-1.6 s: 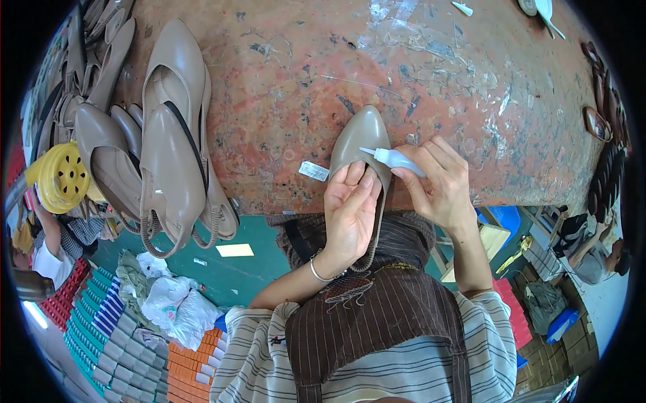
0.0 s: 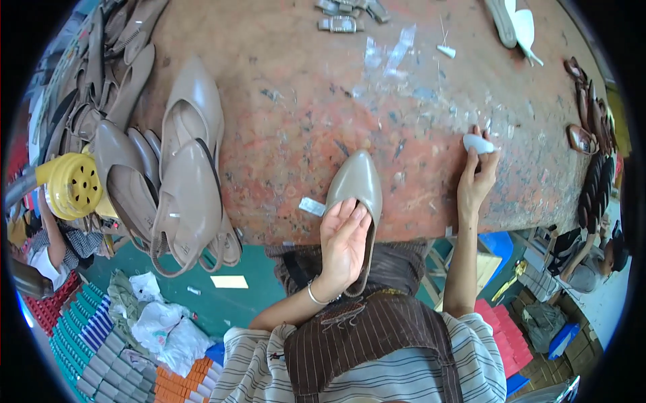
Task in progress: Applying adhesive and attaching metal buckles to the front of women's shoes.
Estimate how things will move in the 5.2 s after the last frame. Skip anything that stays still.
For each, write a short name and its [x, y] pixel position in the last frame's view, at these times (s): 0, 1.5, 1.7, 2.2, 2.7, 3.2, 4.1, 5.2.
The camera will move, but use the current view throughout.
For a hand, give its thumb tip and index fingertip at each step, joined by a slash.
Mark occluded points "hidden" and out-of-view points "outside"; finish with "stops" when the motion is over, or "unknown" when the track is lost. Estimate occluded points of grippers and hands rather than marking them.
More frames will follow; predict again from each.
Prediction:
small white glue bottle: [478, 144] [479, 146] [479, 146] [479, 146] [479, 146] [479, 146] [479, 146] [391, 185]
taupe pointed slingback shoe: [354, 204] [355, 203] [354, 204] [351, 206] [357, 226] [431, 249] hidden hidden
taupe pointed slingback shoe: [190, 203] [190, 203] [190, 203] [190, 203] [190, 203] [190, 203] [196, 201] [356, 195]
metal buckle on taupe strap: hidden [361, 184] [356, 184] [352, 187] [361, 201] [477, 225] hidden hidden
left hand: [358, 214]/[350, 209] [350, 206]/[355, 194] [348, 207]/[353, 196] [350, 190]/[356, 184] [350, 207]/[361, 202] [416, 228]/[439, 199] [183, 245]/[181, 253] [364, 212]/[356, 179]
right hand: [475, 146]/[483, 134] [378, 199]/[377, 176] [375, 199]/[372, 176] [373, 206]/[374, 182] [425, 183]/[421, 175] [418, 181]/[413, 176] [445, 187]/[456, 176] [391, 195]/[396, 176]

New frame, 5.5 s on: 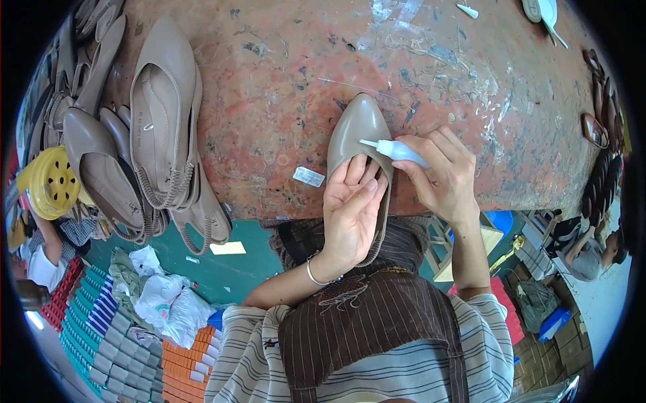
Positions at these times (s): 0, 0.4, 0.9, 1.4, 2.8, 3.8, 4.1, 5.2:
small white glue bottle: [399, 151] [398, 151] [396, 151] [401, 152] [505, 116] stops
taupe pointed slingback shoe: [360, 162] [360, 162] [360, 162] [361, 163] [359, 166] [360, 164] [362, 165] [75, 58]
metal buckle on taupe strap: outside outside outside outside outside [364, 140] [365, 139] hidden
left hand: [373, 183]/[360, 143] [376, 182]/[363, 143] [373, 183]/[360, 143] [373, 182]/[360, 143] [370, 182]/[361, 165] [353, 158]/[369, 144] [354, 157]/[368, 141] unknown
right hand: [399, 160]/[406, 143] [399, 160]/[407, 146] [398, 160]/[407, 147] [401, 162]/[411, 150] [424, 24]/[437, 5] [383, 134]/[379, 128] [379, 138]/[381, 130] [436, 145]/[431, 148]

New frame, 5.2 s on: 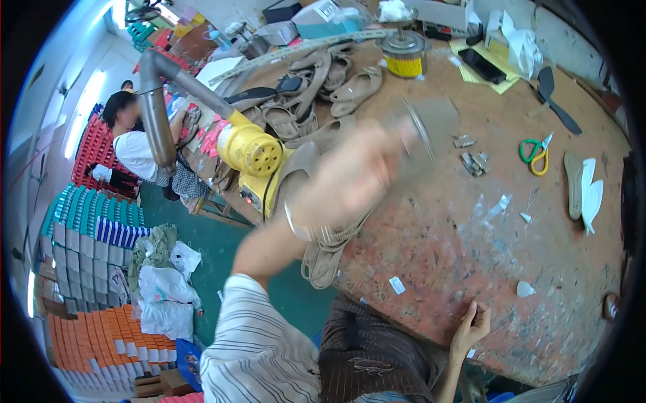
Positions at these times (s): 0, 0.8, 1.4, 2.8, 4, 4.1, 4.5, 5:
small white glue bottle: [525, 289] [525, 289] [517, 295] [451, 293] [454, 297] [455, 298] [519, 287] [518, 290]
taupe pointed slingback shoe: [359, 195] [359, 195] [418, 306] [426, 296] stops
left hand: [396, 130]/[399, 128] [338, 188]/[330, 183] [392, 310]/[392, 307] [431, 295]/[431, 293] [428, 298]/[431, 293] [427, 298]/[429, 293] stops
right hand: [476, 304]/[472, 306] [486, 315]/[487, 313] [512, 293]/[517, 290] [450, 300]/[457, 292] [454, 304]/[461, 298] [455, 306]/[462, 298] [515, 290]/[523, 280] [492, 251]/[497, 240]

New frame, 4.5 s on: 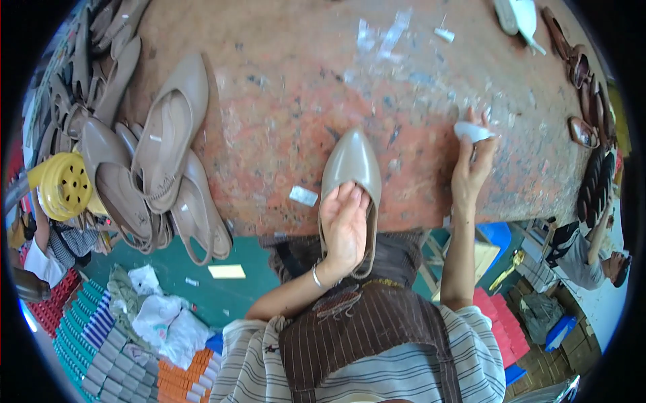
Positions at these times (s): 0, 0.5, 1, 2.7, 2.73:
metal buckle on taupe strap: hidden hidden [376, 6] [359, 165] [358, 166]
left hand: [357, 191]/[350, 195] [352, 191]/[351, 191] [355, 188]/[358, 188] [355, 170]/[365, 174] [354, 169]/[364, 172]
right hand: [468, 136]/[473, 122] [417, 99]/[420, 82] [380, 15]/[380, 5] [375, 185]/[372, 154] [376, 186]/[374, 154]

